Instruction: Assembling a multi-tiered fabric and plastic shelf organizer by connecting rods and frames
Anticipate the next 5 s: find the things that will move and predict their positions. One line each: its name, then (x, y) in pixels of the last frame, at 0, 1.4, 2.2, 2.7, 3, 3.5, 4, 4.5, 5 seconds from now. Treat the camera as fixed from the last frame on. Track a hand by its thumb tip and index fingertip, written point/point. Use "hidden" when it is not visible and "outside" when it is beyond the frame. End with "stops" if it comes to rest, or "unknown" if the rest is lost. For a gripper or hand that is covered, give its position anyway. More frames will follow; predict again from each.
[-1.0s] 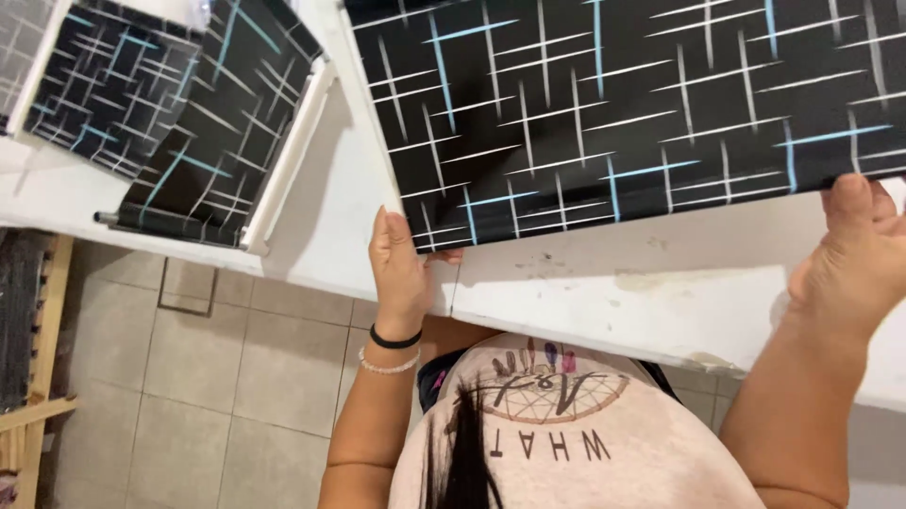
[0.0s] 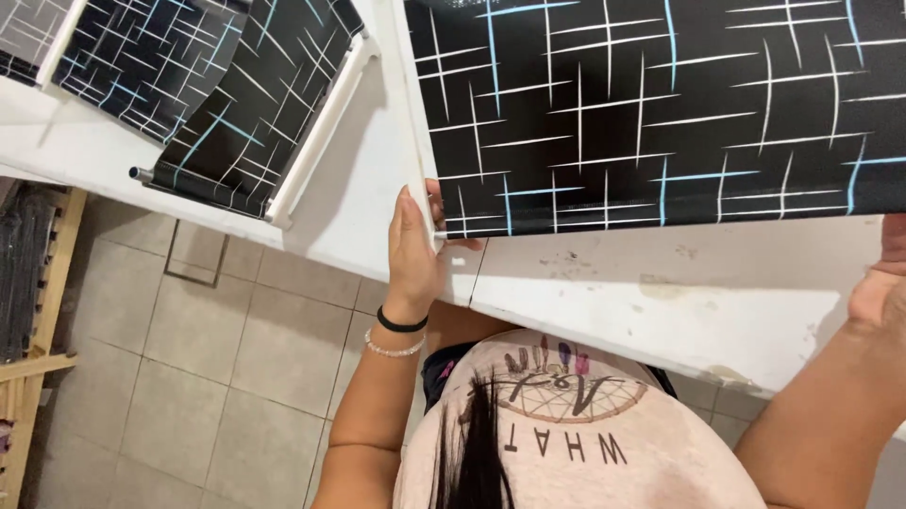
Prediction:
black patterned fabric shelf panel with rods and white end frame: (672, 99) (746, 117) (663, 158) (598, 161) (587, 163) (683, 160) (683, 160) (683, 160) (695, 134)
left hand: (407, 197)/(446, 191) (533, 263)/(527, 228) (409, 216)/(421, 234) (384, 193)/(375, 190) (367, 190)/(352, 177) (487, 189)/(478, 165) (617, 282)/(629, 255) (736, 138)/(729, 129) (794, 119)/(791, 102)

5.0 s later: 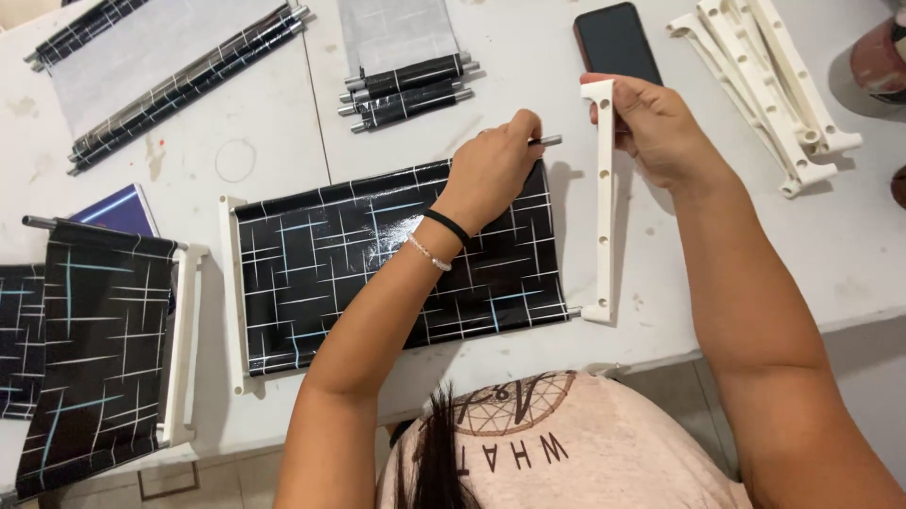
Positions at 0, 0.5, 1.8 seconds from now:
black patterned fabric shelf panel with rods and white end frame: (396, 263) (407, 250) (434, 257)
white plastic side frame with holes: (606, 202) (582, 200) (624, 192)
left hand: (537, 149)/(526, 140) (548, 136)/(535, 133) (566, 150)/(532, 156)
right hand: (614, 85)/(585, 83) (578, 105)/(550, 104) (602, 104)/(574, 93)

